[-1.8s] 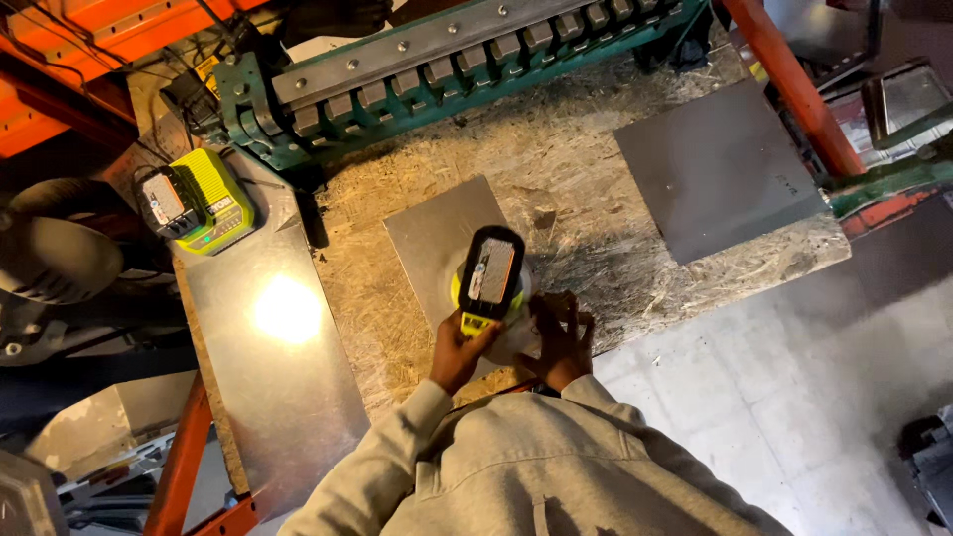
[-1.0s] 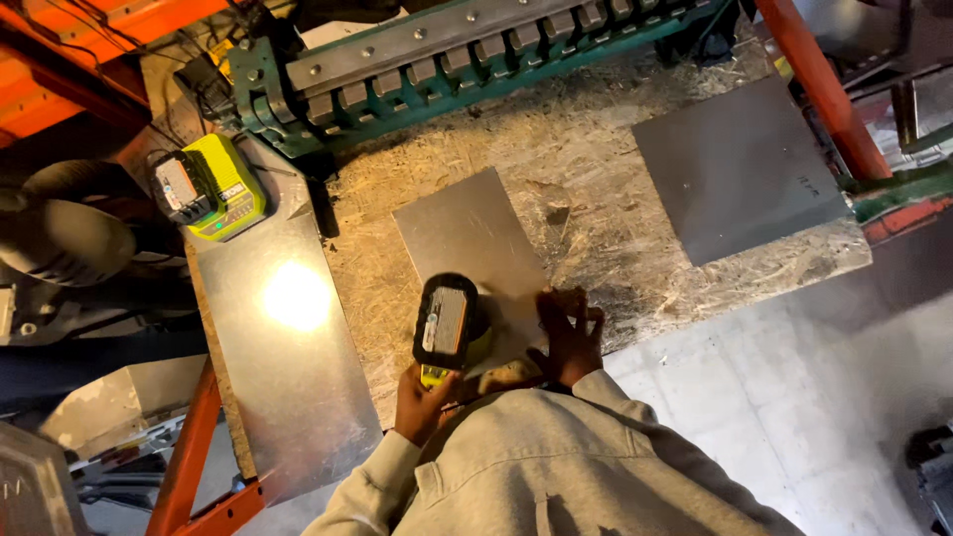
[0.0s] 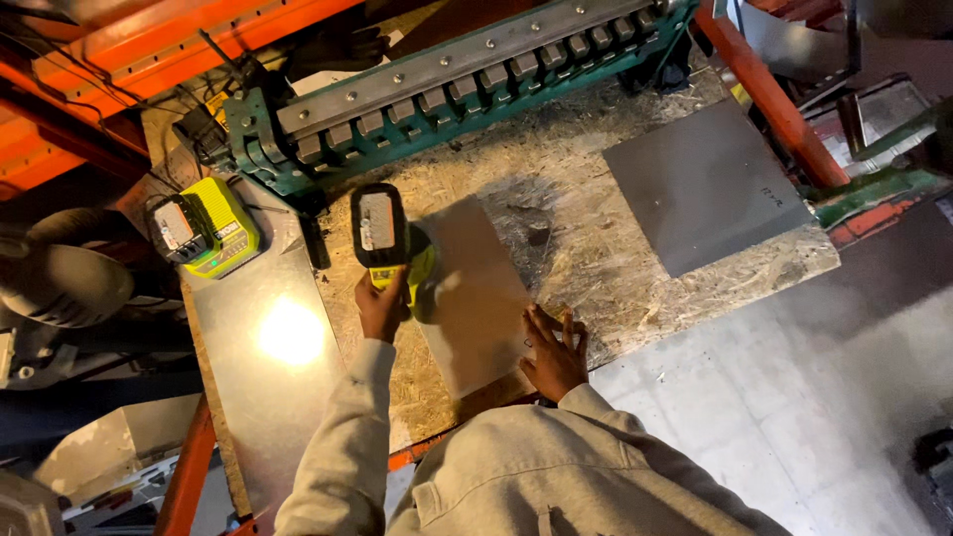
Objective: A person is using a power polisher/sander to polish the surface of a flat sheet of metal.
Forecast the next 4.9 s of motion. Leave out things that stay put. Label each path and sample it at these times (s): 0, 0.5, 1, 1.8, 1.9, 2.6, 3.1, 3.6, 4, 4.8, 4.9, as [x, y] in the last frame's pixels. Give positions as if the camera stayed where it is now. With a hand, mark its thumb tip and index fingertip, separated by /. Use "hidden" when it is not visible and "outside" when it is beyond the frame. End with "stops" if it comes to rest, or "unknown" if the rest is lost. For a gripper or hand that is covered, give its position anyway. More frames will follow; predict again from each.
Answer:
yellow-green cordless sander with black battery: [386, 241] [385, 213] [469, 207] [404, 266] [431, 254] [441, 275] [453, 299] [435, 327] [452, 372] [518, 312] [517, 305]
small rectangular metal sheet: [466, 296] [464, 297] [464, 304] [459, 301] [460, 301] [453, 299] [453, 294] [452, 299] [459, 304] [471, 276] [471, 272]
left hand: [404, 265]/[396, 278] [419, 233]/[409, 241] [496, 234]/[482, 240] [438, 287]/[431, 296] [462, 274]/[454, 286] [459, 309]/[444, 320] [476, 333]/[462, 345] [455, 367]/[444, 374] [467, 419]/[461, 408] [541, 356]/[527, 353] [535, 346]/[520, 346]
right hand: [521, 362]/[524, 315] [507, 360]/[518, 314] [509, 369]/[525, 319] [506, 371]/[519, 320] [504, 371]/[517, 321] [500, 370]/[518, 321] [508, 358]/[515, 317] [514, 366]/[514, 317] [542, 335]/[517, 329] [576, 321]/[571, 317] [578, 322]/[577, 316]

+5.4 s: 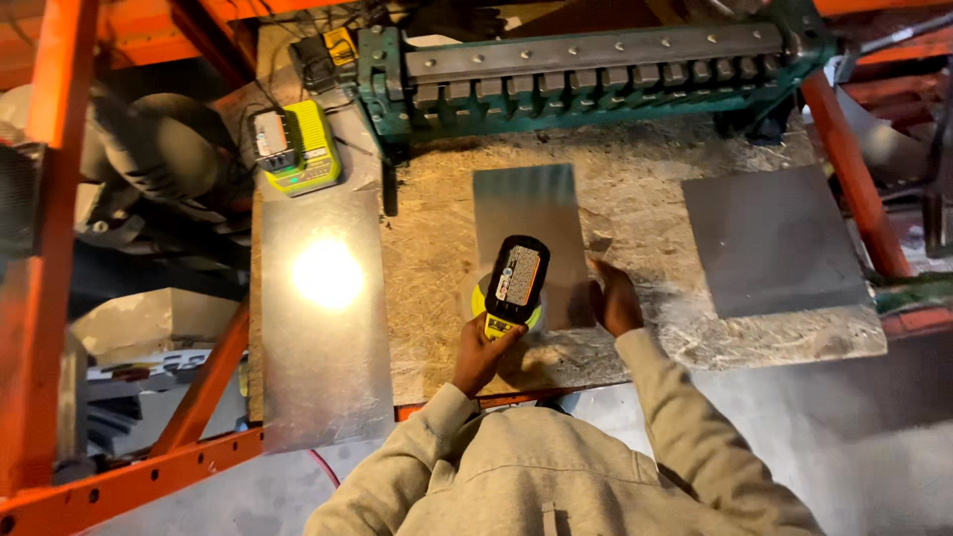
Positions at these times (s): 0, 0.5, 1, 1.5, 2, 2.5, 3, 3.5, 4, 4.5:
yellow-green cordless sander with black battery: [514, 286] [488, 290] [478, 233] [511, 184] [560, 207] [508, 234] [512, 243] [517, 255] [467, 299] [514, 305]
small rectangular metal sheet: [533, 246] [528, 255] [524, 274] [522, 284] [521, 288] [511, 290] [507, 290] [497, 294] stops
left hand: [531, 328]/[512, 329] [511, 330]/[498, 329] [500, 262]/[486, 272] [527, 215]/[512, 226] [575, 244]/[556, 247] [517, 265]/[500, 272] [522, 275]/[506, 283] [531, 290]/[517, 291] [479, 340]/[467, 348] [522, 346]/[507, 345]
right hand: [590, 279]/[588, 255] [561, 297]/[559, 259] [560, 321]/[548, 284] [553, 332]/[543, 294] [530, 367]/[550, 316] [533, 361]/[549, 313] [545, 371]/[549, 326] [544, 366]/[547, 325] [536, 364]/[548, 327] [545, 369]/[556, 330]

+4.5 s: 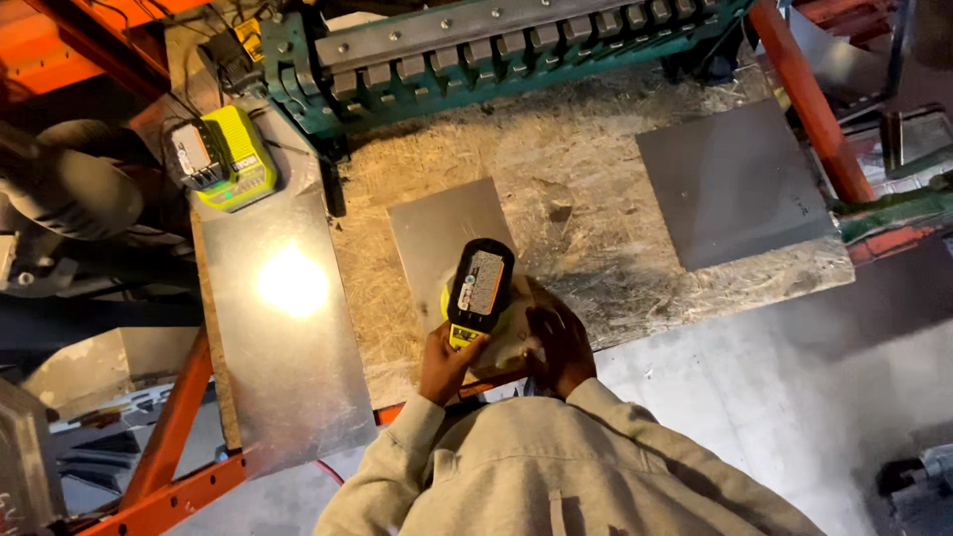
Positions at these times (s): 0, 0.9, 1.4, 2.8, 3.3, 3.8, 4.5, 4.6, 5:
yellow-green cordless sander with black battery: [478, 295] [439, 339] [483, 293] [352, 235] [398, 270] [414, 218] [419, 308] [421, 318] [466, 298]
small rectangular metal sheet: [463, 277] [463, 271] [462, 273] [457, 284] [459, 283] [472, 281] [472, 259] stops
left hand: [492, 336]/[477, 337] [459, 380]/[450, 382] [503, 333]/[489, 338] [372, 262]/[365, 270] [419, 304]/[408, 308] [437, 251]/[425, 264] [434, 345]/[422, 352] [439, 360]/[436, 365] [484, 337]/[469, 342]
right hand: [524, 350]/[529, 310] [525, 345]/[529, 307] [526, 349]/[530, 307] [523, 349]/[528, 304] [524, 367]/[535, 307] [511, 368]/[541, 310] [497, 338]/[541, 291] stops

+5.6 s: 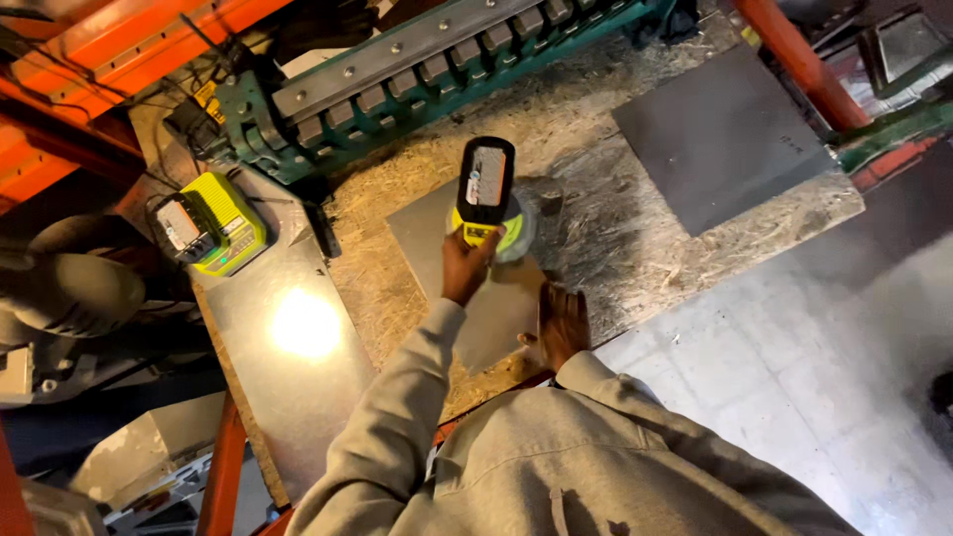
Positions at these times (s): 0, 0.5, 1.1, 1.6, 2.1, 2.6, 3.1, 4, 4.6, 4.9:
yellow-green cordless sander with black battery: [485, 194] [412, 205] [442, 208] [448, 246] [448, 254] [467, 284] [488, 315] [452, 250] [425, 173] [389, 200]
left hand: [502, 227]/[489, 238] [435, 234]/[421, 245] [467, 236]/[455, 254] [471, 277]/[457, 287] [481, 284]/[468, 297] [495, 322]/[479, 324] [515, 355]/[504, 351] [479, 283]/[466, 294] [450, 200]/[437, 211] [409, 225]/[400, 239]
right hand: [520, 341]/[545, 284] [520, 341]/[546, 286] [525, 334]/[543, 281] [517, 331]/[542, 276] [510, 329]/[537, 275] [522, 332]/[535, 273] [532, 329]/[530, 285] [529, 318]/[529, 282] [535, 325]/[533, 289] [529, 337]/[532, 290]

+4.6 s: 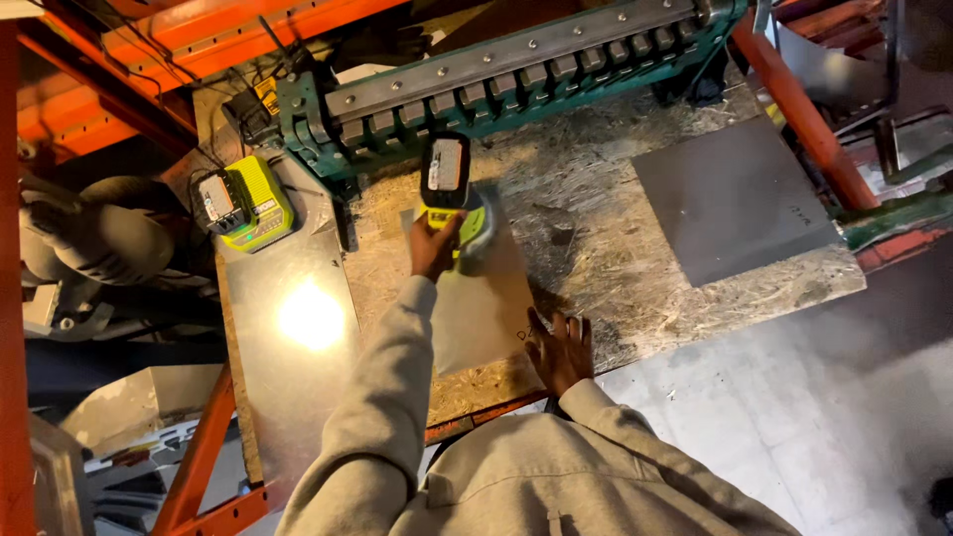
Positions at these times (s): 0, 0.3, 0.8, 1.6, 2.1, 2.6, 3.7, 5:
yellow-green cordless sander with black battery: [447, 185] [409, 204] [414, 270] [404, 311] [374, 235] [469, 237] [471, 296] [477, 334]
small rectangular metal sheet: [469, 277] [464, 288] [460, 291] [457, 289] [458, 293] [457, 297] [452, 288] [464, 286]
left hand: [465, 213]/[452, 221] [424, 230]/[412, 242] [434, 303]/[422, 312] [421, 347]/[411, 349] [397, 257]/[387, 266] [495, 270]/[478, 274] [495, 332]/[478, 334] [493, 376]/[483, 372]
right hand: [527, 346]/[530, 311] [519, 356]/[530, 311] [518, 360]/[529, 317] [522, 364]/[524, 316] [519, 363]/[525, 316] [523, 360]/[527, 323] [514, 362]/[521, 314] [524, 368]/[530, 320]

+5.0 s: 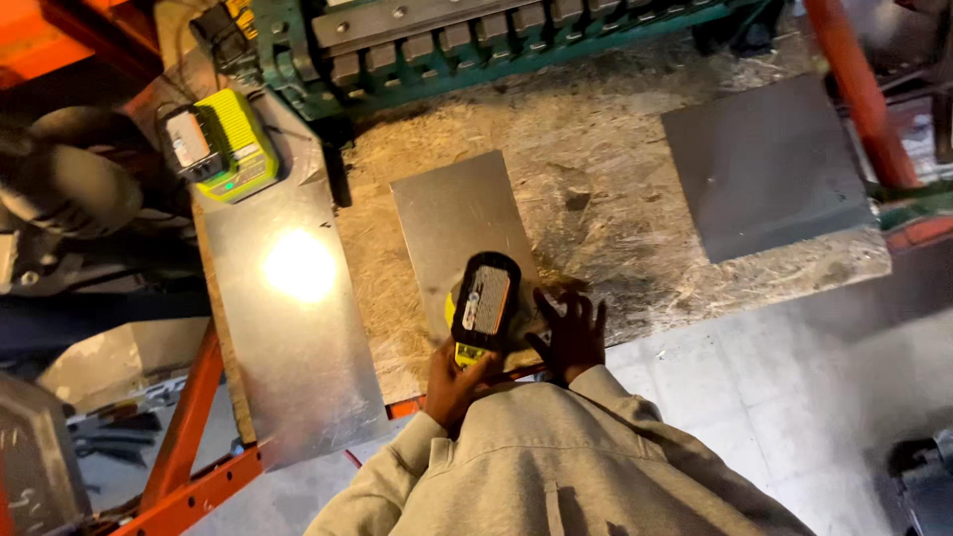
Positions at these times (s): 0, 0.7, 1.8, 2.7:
yellow-green cordless sander with black battery: [482, 308] [486, 297] [495, 290] [421, 274]
small rectangular metal sheet: [468, 250] [469, 251] [485, 260] [495, 259]
left hand: [498, 353]/[487, 348] [502, 339]/[488, 337] [511, 327]/[499, 329] [436, 321]/[436, 293]
right hand: [528, 339]/[537, 291] [535, 333]/[542, 287] [575, 318]/[583, 299] [545, 322]/[542, 307]

